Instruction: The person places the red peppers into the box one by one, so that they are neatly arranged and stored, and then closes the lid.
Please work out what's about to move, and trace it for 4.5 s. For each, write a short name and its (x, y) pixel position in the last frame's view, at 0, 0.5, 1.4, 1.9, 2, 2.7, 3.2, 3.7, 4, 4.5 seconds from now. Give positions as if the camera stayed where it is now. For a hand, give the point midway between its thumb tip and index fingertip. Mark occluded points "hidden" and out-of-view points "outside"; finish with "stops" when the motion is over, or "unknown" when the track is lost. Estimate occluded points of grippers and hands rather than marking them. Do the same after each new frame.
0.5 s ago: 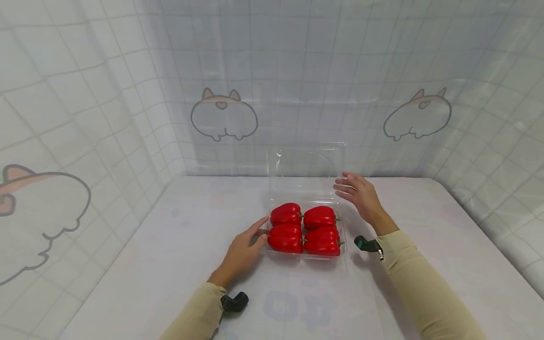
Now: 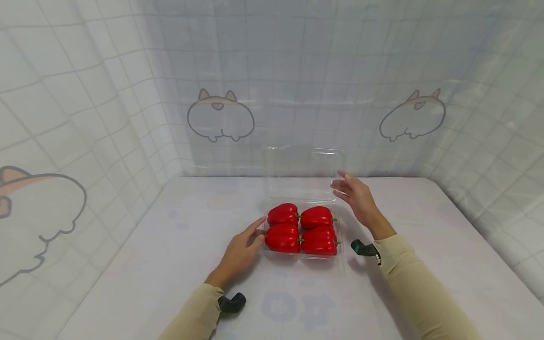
clear plastic hinged box lid: (304, 174) (305, 183) (302, 211) (302, 216) (302, 217) (301, 221) stops
right hand: (336, 174) (338, 178) (333, 202) (330, 209) (330, 209) (328, 213) (327, 216) (330, 212) stops

